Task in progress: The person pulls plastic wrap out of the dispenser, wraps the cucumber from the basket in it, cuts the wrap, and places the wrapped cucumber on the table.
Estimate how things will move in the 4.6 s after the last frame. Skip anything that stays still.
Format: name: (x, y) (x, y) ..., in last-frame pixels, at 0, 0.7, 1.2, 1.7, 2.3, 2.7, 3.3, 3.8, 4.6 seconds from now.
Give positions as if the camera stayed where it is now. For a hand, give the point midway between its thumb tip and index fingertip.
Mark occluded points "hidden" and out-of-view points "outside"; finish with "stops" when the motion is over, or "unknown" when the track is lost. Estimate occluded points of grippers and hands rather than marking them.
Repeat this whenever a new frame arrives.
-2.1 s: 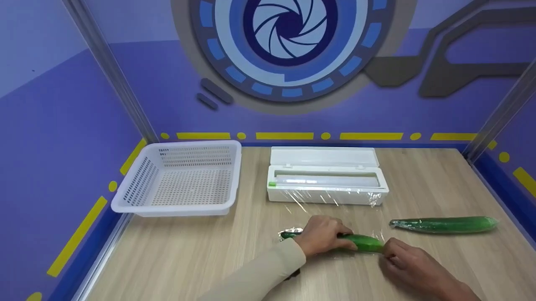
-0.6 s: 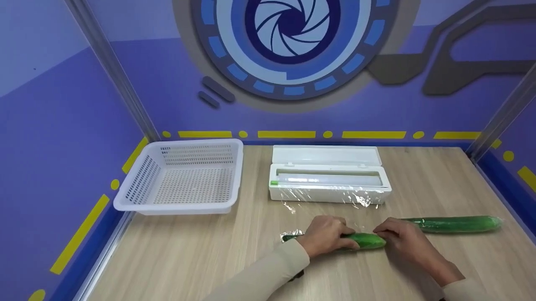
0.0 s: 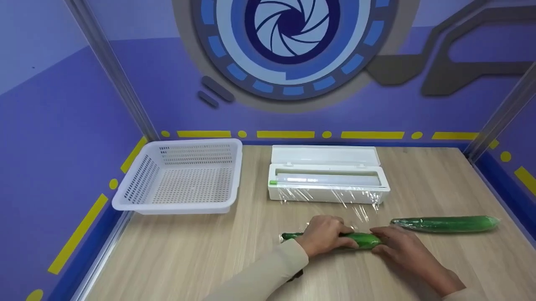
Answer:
green cucumber: (342, 240) (341, 239) (333, 240) stops
left hand: (359, 241) (358, 239) (317, 236) (292, 259) (291, 246) (296, 242) (294, 229) (292, 229) (294, 238)

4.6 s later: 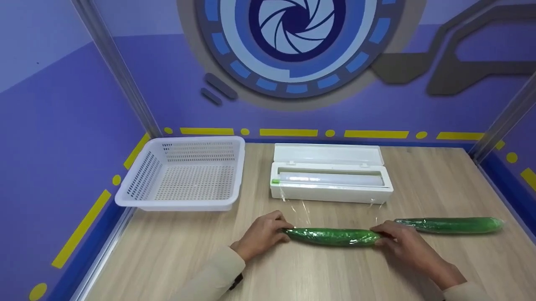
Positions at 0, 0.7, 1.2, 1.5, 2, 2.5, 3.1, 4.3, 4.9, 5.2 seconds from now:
green cucumber: (332, 237) (332, 233) (331, 233) (330, 231) (329, 228) (329, 225) stops
left hand: (295, 237) (294, 231) (295, 230) (295, 233) (293, 227) stops

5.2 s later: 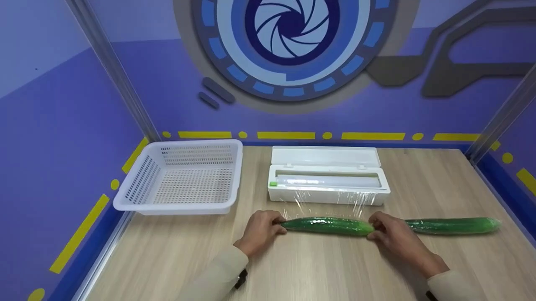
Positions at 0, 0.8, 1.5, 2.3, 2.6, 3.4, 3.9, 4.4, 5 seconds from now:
left hand: (290, 229) (290, 229) (282, 221) (280, 185) stops
right hand: (369, 231) (368, 232) (364, 231) (365, 231) (365, 231) (366, 231) (365, 230) (356, 210) (328, 189)

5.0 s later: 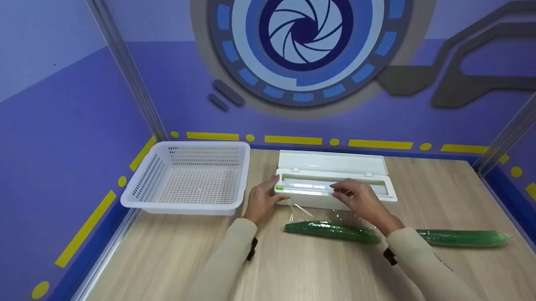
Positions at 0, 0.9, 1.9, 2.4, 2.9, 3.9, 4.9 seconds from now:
small green slide cutter: (280, 187) (280, 187) (280, 188) (283, 187) (287, 188) (313, 190) (333, 191)
right hand: (334, 195) (299, 185) (286, 191) (289, 191) (293, 192) (313, 193) (334, 195)

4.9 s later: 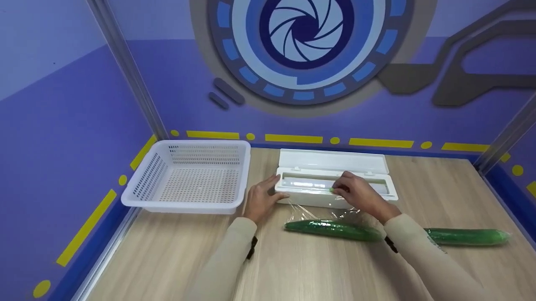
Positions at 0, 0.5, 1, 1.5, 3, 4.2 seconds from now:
small green slide cutter: (333, 190) (364, 193) (385, 195) (390, 194) hidden (392, 195)
left hand: (287, 188) (287, 188) (287, 188) (286, 189) (289, 200) (291, 215)
right hand: (335, 194) (365, 195) (388, 198) (393, 198) (384, 207) (385, 222)

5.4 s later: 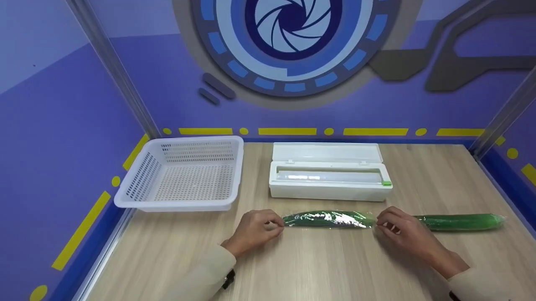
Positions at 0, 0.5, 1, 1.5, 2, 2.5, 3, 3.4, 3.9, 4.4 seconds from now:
left hand: (286, 230) (284, 232) (282, 231) (286, 231) (289, 217) (288, 222) (285, 219) stops
right hand: (380, 230) (377, 234) (375, 232) (373, 230) (371, 219) (370, 225) stops

